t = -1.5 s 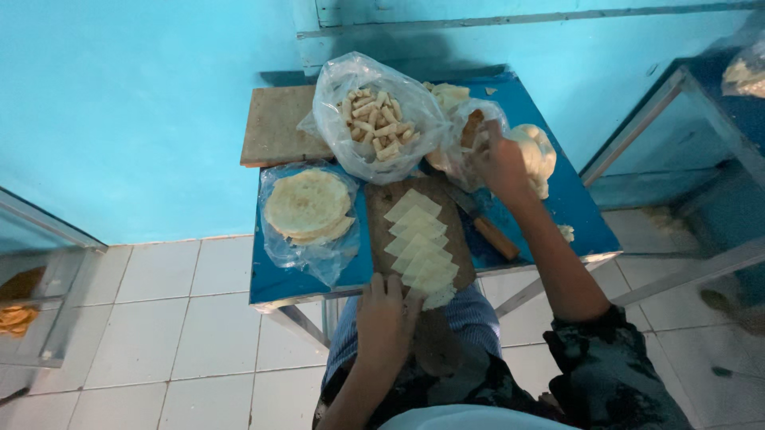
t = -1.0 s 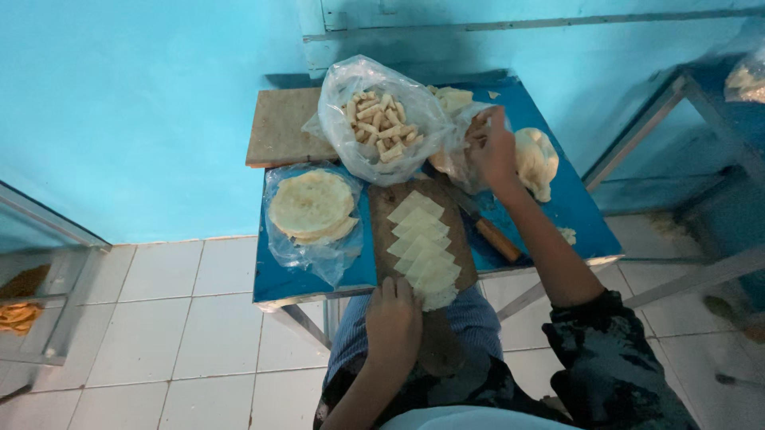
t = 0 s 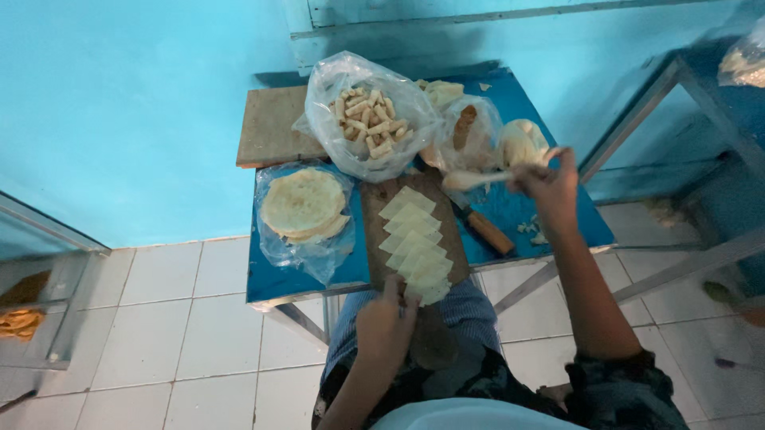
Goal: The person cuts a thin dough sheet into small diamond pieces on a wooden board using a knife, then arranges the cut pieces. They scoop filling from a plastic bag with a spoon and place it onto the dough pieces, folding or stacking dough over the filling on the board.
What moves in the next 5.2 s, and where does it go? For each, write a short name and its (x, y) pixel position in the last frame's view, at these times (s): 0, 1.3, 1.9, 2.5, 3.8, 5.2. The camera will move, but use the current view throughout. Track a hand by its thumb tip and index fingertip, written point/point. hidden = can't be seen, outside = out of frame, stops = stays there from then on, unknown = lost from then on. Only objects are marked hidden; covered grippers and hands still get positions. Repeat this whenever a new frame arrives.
white plastic spoon: (484, 178) (437, 287) (464, 121) stops
left hand: (416, 297)/(399, 282) (410, 290)/(400, 276) (418, 292)/(419, 282) (420, 298)/(422, 288) (423, 296)/(423, 286) (416, 288)/(418, 281)
right hand: (522, 171)/(547, 155) (477, 307)/(480, 300) (468, 219)/(483, 184) (434, 290)/(444, 261) (441, 301)/(443, 273) (434, 294)/(437, 275)

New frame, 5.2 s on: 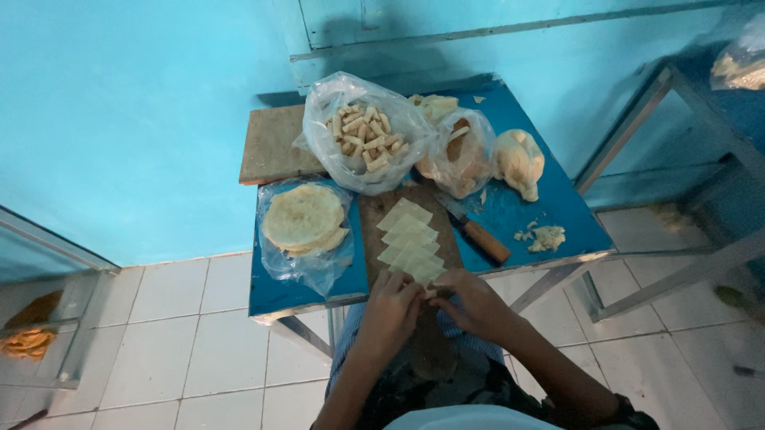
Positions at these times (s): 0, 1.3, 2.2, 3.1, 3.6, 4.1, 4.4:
thin pale dough piece: (428, 290) (424, 286) (422, 269) (422, 276) (419, 280) (426, 229) hidden
left hand: (418, 298)/(419, 292) (414, 287)/(416, 279) (425, 279)/(411, 246) (419, 284)/(417, 268) (419, 284)/(412, 272) (396, 270)/(388, 256) (407, 275)/(396, 258)
right hand: (436, 304)/(438, 285) (438, 285)/(430, 266) (437, 274)/(439, 239) (433, 286)/(445, 232) (428, 294)/(436, 270) (429, 240)/(413, 198) (444, 139)/(449, 108)

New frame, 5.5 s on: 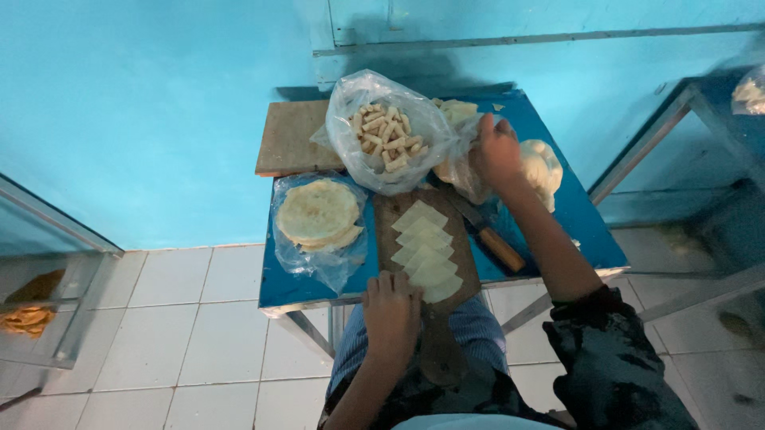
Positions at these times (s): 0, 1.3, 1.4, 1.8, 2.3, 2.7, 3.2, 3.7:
white plastic spoon: hidden hidden hidden hidden (478, 122) (482, 130) (489, 145) (516, 150)
left hand: (419, 293)/(405, 279) (424, 288)/(417, 267) (425, 288)/(417, 266) (426, 288)/(418, 265) (429, 286)/(420, 264) (436, 288)/(425, 263) (432, 282)/(423, 257) (426, 287)/(413, 263)
right hand: (476, 147)/(483, 125) (479, 149)/(488, 120) (483, 145)/(491, 117) (482, 147)/(491, 114) (480, 136)/(496, 112) (494, 140)/(508, 117) (518, 131)/(542, 114) (553, 143)/(582, 133)

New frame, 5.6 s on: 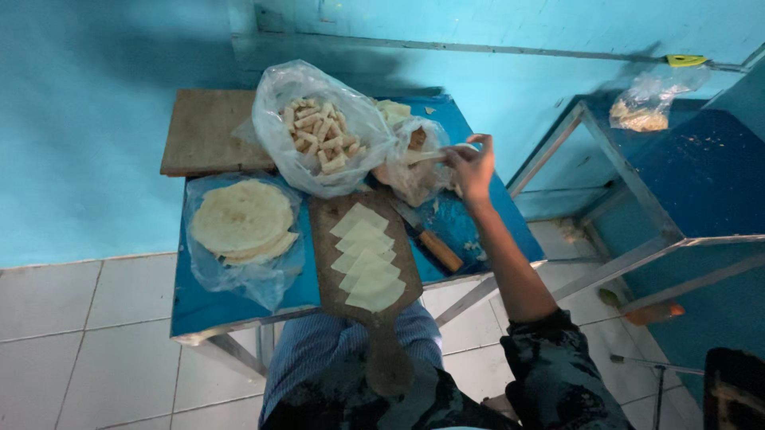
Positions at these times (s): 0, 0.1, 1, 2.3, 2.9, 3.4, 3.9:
white plastic spoon: (433, 154) (437, 153) (398, 267) (390, 282) hidden hidden hidden
right hand: (449, 147)/(469, 139) (460, 148)/(480, 141) (433, 256)/(446, 241) (432, 290)/(446, 280) (421, 209)/(438, 176) (391, 286)/(400, 247) (381, 298)/(387, 263)

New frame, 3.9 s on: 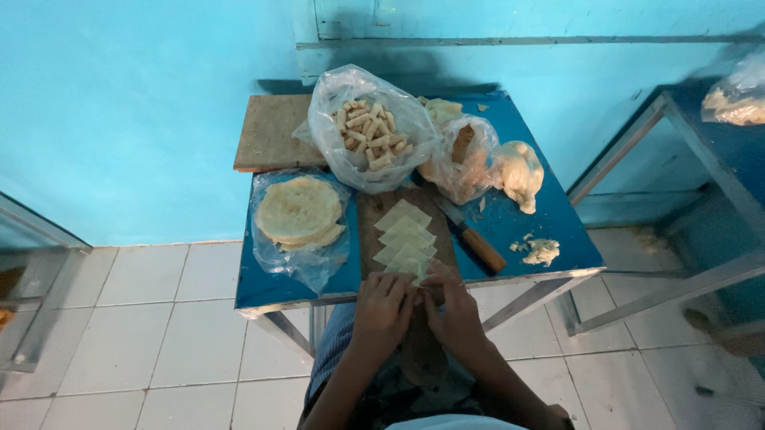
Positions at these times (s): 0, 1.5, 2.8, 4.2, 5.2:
thin pale dough piece: (418, 285) (413, 289) (412, 282) (406, 262) hidden
left hand: (411, 294)/(412, 277) (412, 309)/(409, 289) (406, 295)/(408, 288) (396, 266)/(398, 253) (391, 266)/(375, 238)
right hand: (425, 294)/(432, 260) (428, 296)/(423, 270) (423, 295)/(415, 265) (416, 276)/(410, 256) (422, 230)/(406, 198)

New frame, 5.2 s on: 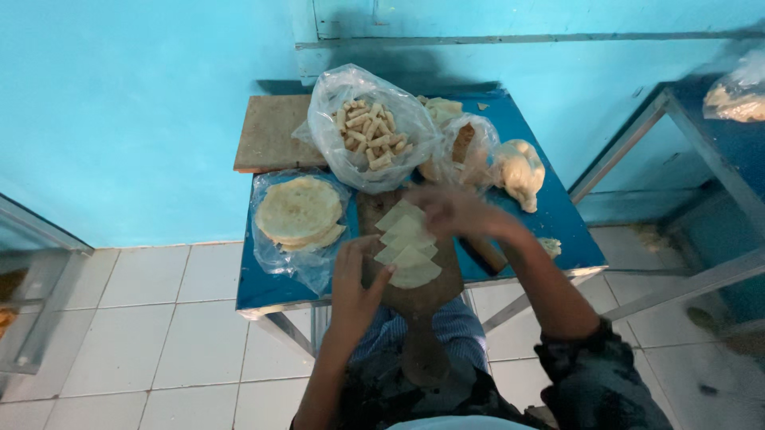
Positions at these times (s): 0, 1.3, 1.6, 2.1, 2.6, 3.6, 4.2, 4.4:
white plastic spoon: hidden (479, 154) (490, 157) (440, 260) (423, 286) hidden hidden hidden
left hand: (391, 266)/(376, 238) (395, 273)/(387, 258) (393, 283)/(389, 265) (395, 280)/(387, 261) (394, 282)/(384, 264) (406, 288)/(403, 267) (404, 286)/(402, 266) (406, 289)/(405, 277)
right hand: (423, 230)/(407, 198) (489, 149)/(510, 136) (521, 154)/(541, 144) (472, 250)/(488, 234) (460, 323)/(466, 319) (426, 275)/(437, 256) (421, 288)/(425, 268) (420, 291)/(424, 261)

